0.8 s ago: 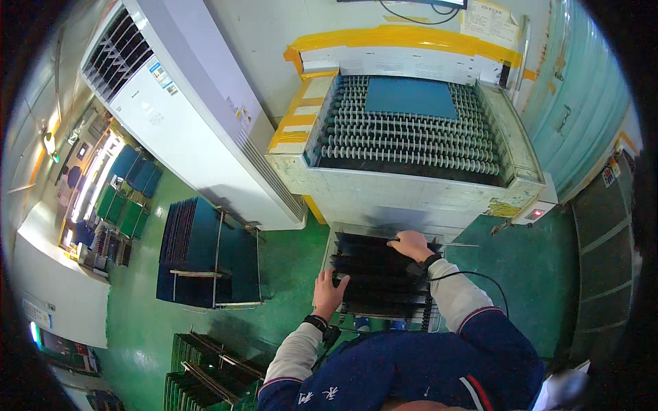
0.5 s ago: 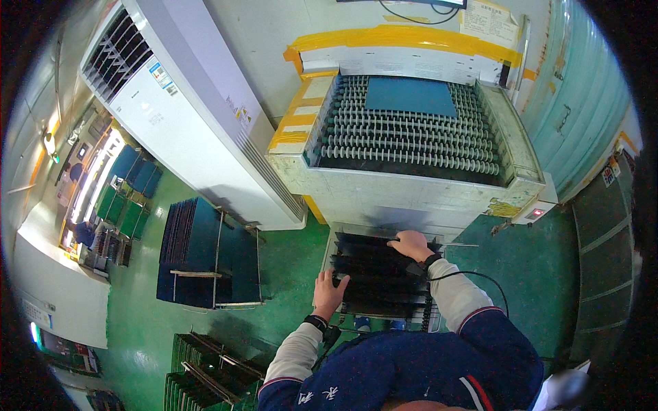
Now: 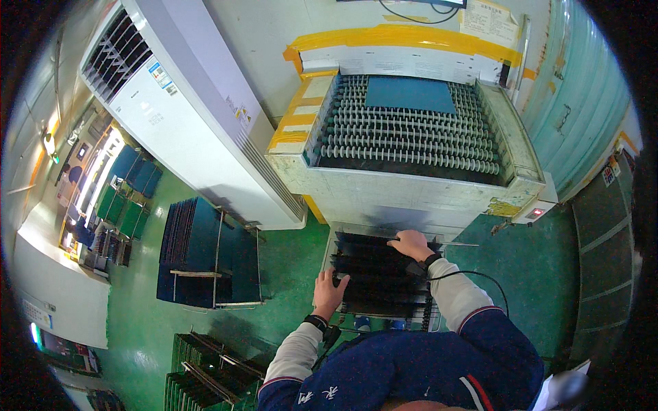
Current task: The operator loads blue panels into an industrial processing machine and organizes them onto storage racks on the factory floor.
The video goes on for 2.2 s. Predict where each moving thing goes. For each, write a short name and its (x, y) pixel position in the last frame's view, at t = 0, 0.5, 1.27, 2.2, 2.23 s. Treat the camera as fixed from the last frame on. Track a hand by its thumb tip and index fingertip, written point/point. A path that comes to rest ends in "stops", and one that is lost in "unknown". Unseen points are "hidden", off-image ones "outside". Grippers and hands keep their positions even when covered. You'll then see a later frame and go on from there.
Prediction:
blue panel: hidden hidden (379, 244) (405, 162) (406, 162)
right hand: (389, 245)/(399, 241) (389, 245)/(399, 242) (392, 243)/(400, 241) (463, 175)/(459, 176) (464, 176)/(460, 176)

